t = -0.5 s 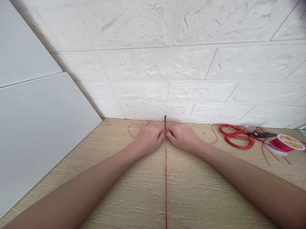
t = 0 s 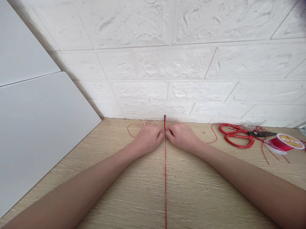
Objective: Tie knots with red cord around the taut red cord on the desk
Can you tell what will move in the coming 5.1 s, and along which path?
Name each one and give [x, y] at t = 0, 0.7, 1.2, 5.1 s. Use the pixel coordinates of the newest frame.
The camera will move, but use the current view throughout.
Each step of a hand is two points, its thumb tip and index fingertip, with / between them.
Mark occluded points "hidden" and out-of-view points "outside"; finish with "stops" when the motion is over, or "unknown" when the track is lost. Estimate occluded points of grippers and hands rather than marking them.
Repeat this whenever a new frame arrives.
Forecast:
thin red knotting cord: [165, 130] [165, 131] [164, 131] [183, 139]
left hand: [160, 132]/[158, 138] [163, 137]/[158, 142] [169, 144]/[161, 149] [163, 129]/[156, 139]
right hand: [168, 131]/[171, 137] [169, 131]/[172, 134] [167, 130]/[174, 139] [220, 121]/[225, 123]

